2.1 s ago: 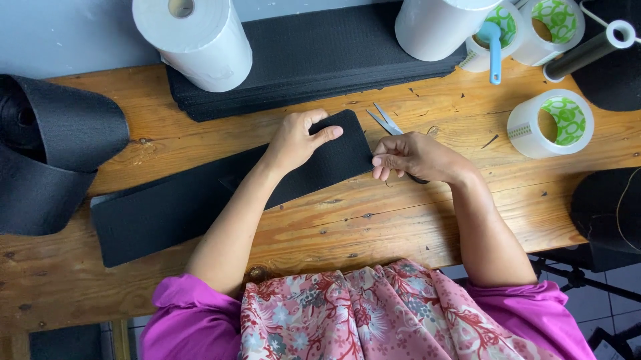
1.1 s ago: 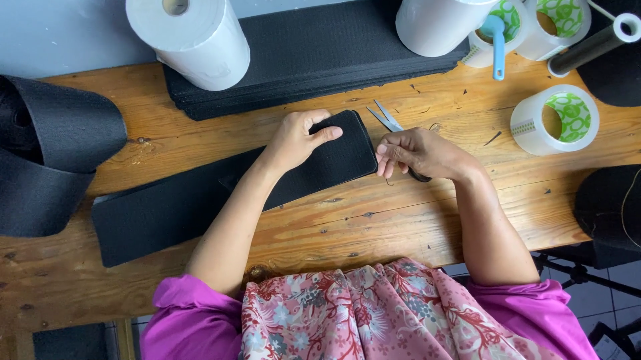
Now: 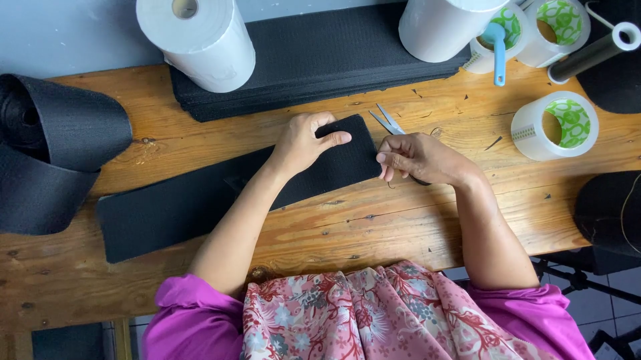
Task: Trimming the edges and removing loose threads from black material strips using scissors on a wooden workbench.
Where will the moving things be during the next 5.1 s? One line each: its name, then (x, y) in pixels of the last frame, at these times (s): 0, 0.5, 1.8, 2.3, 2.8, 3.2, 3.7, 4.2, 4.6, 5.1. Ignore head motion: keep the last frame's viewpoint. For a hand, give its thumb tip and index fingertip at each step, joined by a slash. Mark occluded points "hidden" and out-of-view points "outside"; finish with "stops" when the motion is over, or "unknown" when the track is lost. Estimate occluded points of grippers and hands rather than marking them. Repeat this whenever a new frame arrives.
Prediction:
black fabric strips with logo: (237, 187) (238, 187) (333, 142) (335, 120) (335, 125) (338, 127) stops
left hand: (350, 134)/(337, 133) (353, 134)/(340, 132) (212, 168)/(209, 142) (196, 131)/(168, 156) (206, 143)/(176, 162) (205, 143)/(190, 164) (210, 144)/(202, 157) (215, 146)/(202, 161) (211, 143)/(189, 163) (212, 144)/(191, 165)
right hand: (380, 161)/(379, 169) (376, 146)/(376, 157) (458, 112)/(464, 121) (470, 105)/(484, 120) (464, 111)/(468, 123) (464, 113)/(465, 124) (467, 113)/(465, 121) (467, 112)/(471, 118) stops

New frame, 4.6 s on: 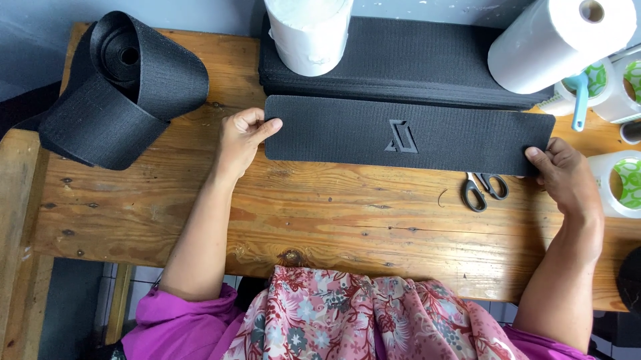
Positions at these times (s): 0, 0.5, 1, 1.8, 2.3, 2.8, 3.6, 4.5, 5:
black fabric strips with logo: (407, 136) (406, 135) (406, 136) (406, 137) (361, 148) (325, 176) stops
left hand: (280, 121)/(256, 135) (281, 122)/(257, 137) (280, 124)/(265, 136) (277, 124)/(256, 139) (234, 139)/(202, 154) (241, 146)/(226, 114) (460, 154)/(459, 155) (459, 152)/(455, 154) (456, 154)/(452, 156)
right hand: (531, 149)/(535, 159) (530, 149)/(537, 159) (532, 149)/(539, 156) (530, 151)/(535, 152) (491, 162)/(502, 167) (448, 185)/(467, 195) (440, 188)/(448, 195) (452, 203)/(452, 213) (452, 204)/(454, 213)

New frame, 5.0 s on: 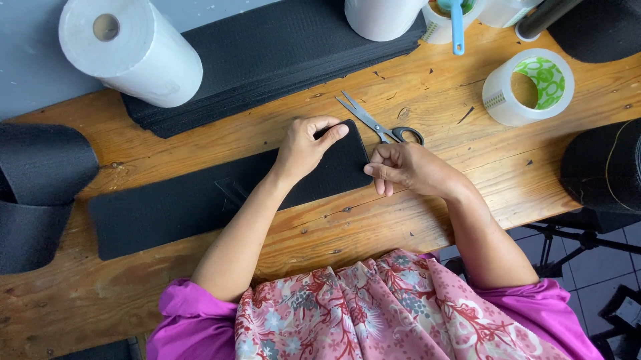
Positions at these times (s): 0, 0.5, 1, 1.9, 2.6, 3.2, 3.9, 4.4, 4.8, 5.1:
black fabric strips with logo: (230, 195) (231, 192) (230, 195) (229, 194) (229, 193) (228, 193) (232, 192) (294, 175) (318, 153) (323, 149)
black-handled scissors: (379, 129) (379, 129) (379, 129) (379, 129) (379, 129) (374, 132) (402, 161) stops
left hand: (347, 126)/(348, 128) (351, 129)/(352, 132) (348, 125)/(349, 126) (349, 130)/(348, 129) (349, 131)/(350, 132) (348, 130)/(348, 131) (347, 126)/(349, 122) (261, 175)/(255, 158) (193, 198)/(192, 168) (192, 195)/(198, 184)
right hand: (367, 174)/(373, 182) (367, 168)/(366, 183) (371, 184)/(371, 183) (384, 170)/(386, 159) (366, 176)/(375, 173) (394, 148)/(399, 132) (363, 149)/(373, 161) (421, 122)/(445, 139) (448, 103)/(460, 122) (457, 103)/(463, 118)

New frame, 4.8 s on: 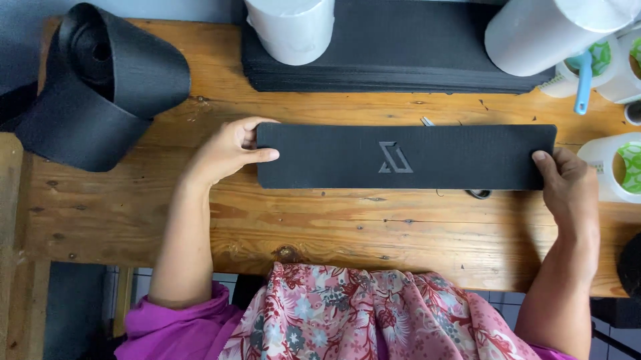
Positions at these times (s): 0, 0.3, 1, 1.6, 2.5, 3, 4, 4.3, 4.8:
left hand: (276, 157)/(282, 129) (278, 155)/(285, 146) (281, 155)/(271, 157) (277, 153)/(264, 162) (275, 153)/(257, 163) (277, 156)/(264, 163) (277, 155)/(272, 158) (277, 155)/(261, 163) (276, 153)/(258, 162)
right hand: (540, 154)/(545, 175) (548, 157)/(547, 173) (553, 155)/(549, 161) stops

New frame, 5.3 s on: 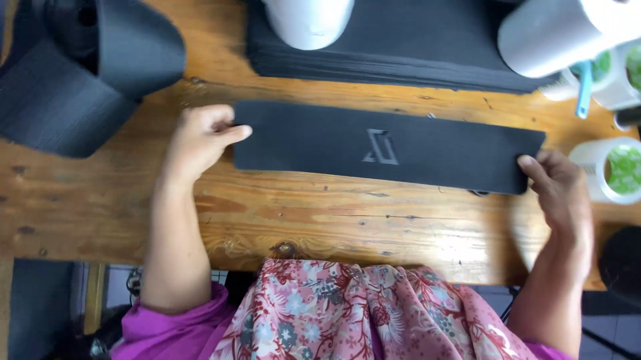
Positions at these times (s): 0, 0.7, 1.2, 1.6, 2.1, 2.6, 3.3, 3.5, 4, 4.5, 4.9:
black fabric strips with logo: (386, 147) (328, 154) (313, 170) (322, 148) (321, 142) (317, 146) (306, 145) (304, 146) (298, 144) (287, 147) (292, 149)
black-handled scissors: (479, 192) (479, 192) (479, 192) (479, 192) (479, 192) (479, 192) (479, 192) (479, 192) (479, 192) (458, 151) (469, 164)
left hand: (246, 130)/(216, 134) (181, 133)/(173, 106) (453, 151)/(439, 141) (445, 156)/(427, 146) (442, 151)/(425, 142) (439, 149)/(423, 140) (443, 137)/(424, 133) (447, 135)/(427, 132) (429, 151)/(417, 126) (420, 152)/(406, 133) (428, 149)/(404, 133)
right hand: (524, 158)/(533, 174) (463, 169)/(474, 180) (431, 174)/(431, 178) (432, 173)/(434, 181) (432, 193)/(437, 195) (434, 188)/(436, 196) (441, 179)/(444, 177) (442, 169)/(443, 176) (437, 165)/(437, 172) (475, 176)/(497, 160) (482, 193)/(490, 187)

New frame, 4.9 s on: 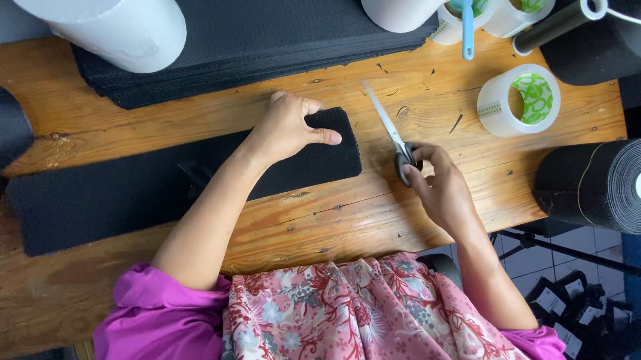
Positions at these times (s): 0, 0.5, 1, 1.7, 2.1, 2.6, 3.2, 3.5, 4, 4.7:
black-handled scissors: (396, 137) (378, 189) (372, 180) (373, 180) (372, 180) (372, 180) (372, 182) (373, 185) (411, 138) (404, 132)
left hand: (338, 140)/(312, 128) (342, 143)/(310, 136) (345, 144)/(313, 135) (343, 144)/(312, 137) (340, 145)/(324, 130) (346, 148)/(330, 122) (338, 145)/(324, 130) (344, 148)/(329, 139) (344, 152)/(333, 138) (346, 130)/(337, 138)
right hand: (406, 168)/(413, 159) (383, 225)/(369, 228) (370, 218)/(371, 221) (373, 215)/(375, 223) (370, 216)/(374, 223) (364, 220)/(371, 223) (360, 221)/(373, 218) (363, 220)/(377, 217) (362, 164)/(384, 151) (356, 156)/(380, 146)

